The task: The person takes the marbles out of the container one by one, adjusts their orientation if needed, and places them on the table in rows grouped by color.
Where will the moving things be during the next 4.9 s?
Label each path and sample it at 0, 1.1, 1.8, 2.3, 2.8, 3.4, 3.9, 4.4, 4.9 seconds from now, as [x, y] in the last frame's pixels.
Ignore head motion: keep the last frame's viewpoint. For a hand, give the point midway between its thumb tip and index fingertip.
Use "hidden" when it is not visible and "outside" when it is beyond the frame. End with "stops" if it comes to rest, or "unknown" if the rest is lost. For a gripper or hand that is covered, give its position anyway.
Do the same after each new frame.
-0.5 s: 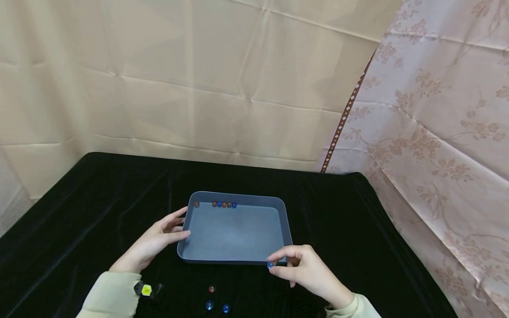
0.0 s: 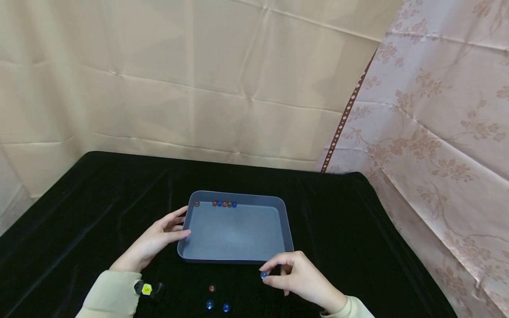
blue glass marble: [263, 275] [254, 290] [250, 300] [249, 304] stops
right hand: [263, 276] [253, 291] [248, 301] [247, 305] [245, 305] [245, 305] [245, 306] [245, 305] [242, 301]

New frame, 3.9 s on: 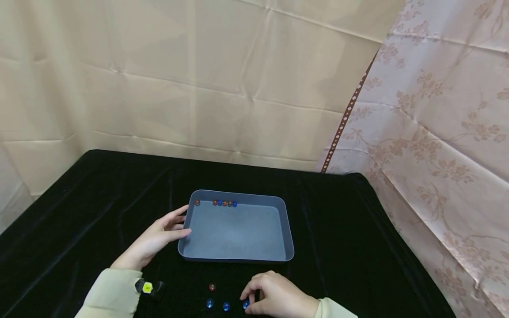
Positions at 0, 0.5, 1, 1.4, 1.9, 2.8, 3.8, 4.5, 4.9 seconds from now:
right hand: [245, 305] [245, 304] [242, 300] [239, 290] [236, 275] [237, 244] [238, 213] [240, 196] [239, 192]

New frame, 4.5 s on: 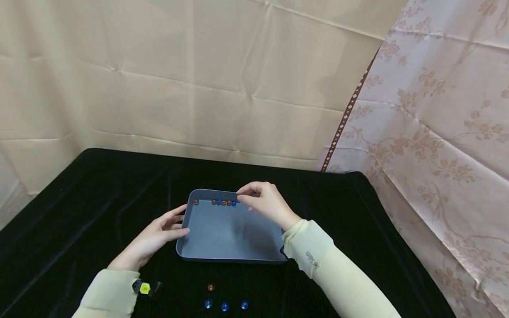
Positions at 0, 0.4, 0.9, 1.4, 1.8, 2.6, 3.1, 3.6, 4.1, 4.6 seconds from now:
right hand: [239, 196] [238, 191] [235, 191] [234, 194] [234, 198] [232, 203] [231, 204] [232, 205] stops

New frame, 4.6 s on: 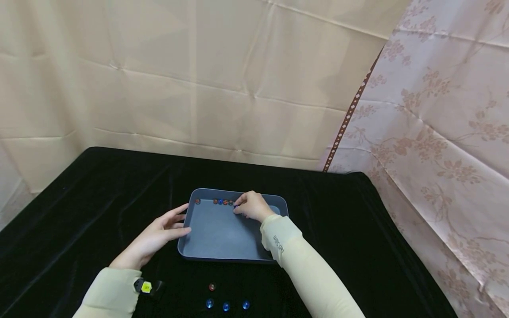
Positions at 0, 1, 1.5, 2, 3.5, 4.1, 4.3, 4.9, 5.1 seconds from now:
blue glass marble: [235, 208] [237, 198] [240, 198] [244, 199] [251, 226] [255, 239] [257, 241] [262, 248] [263, 251]
right hand: [234, 208] [236, 200] [239, 199] [242, 200] [249, 229] [253, 241] [254, 243] [260, 251] [261, 253]

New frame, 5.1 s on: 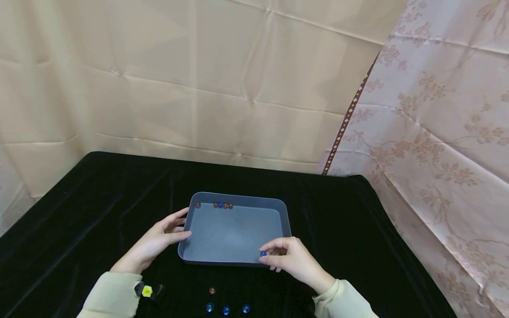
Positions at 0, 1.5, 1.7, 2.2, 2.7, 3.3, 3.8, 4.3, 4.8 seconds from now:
blue glass marble: [263, 254] [267, 284] [267, 287] [263, 296] [261, 302] stops
right hand: [261, 256] [265, 287] [265, 290] [261, 298] [259, 304] stops

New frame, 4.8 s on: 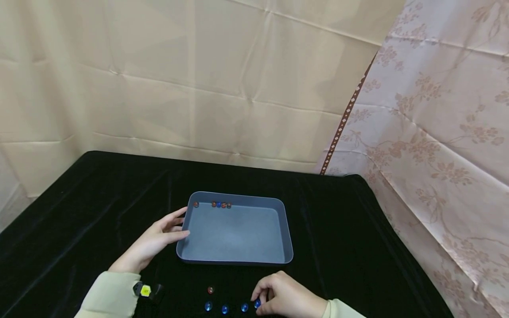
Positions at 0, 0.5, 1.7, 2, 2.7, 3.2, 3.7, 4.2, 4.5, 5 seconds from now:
right hand: [255, 306] [255, 304] [251, 279] [251, 275] [248, 264] [244, 250] [241, 237] [240, 222] [240, 215] [239, 207]

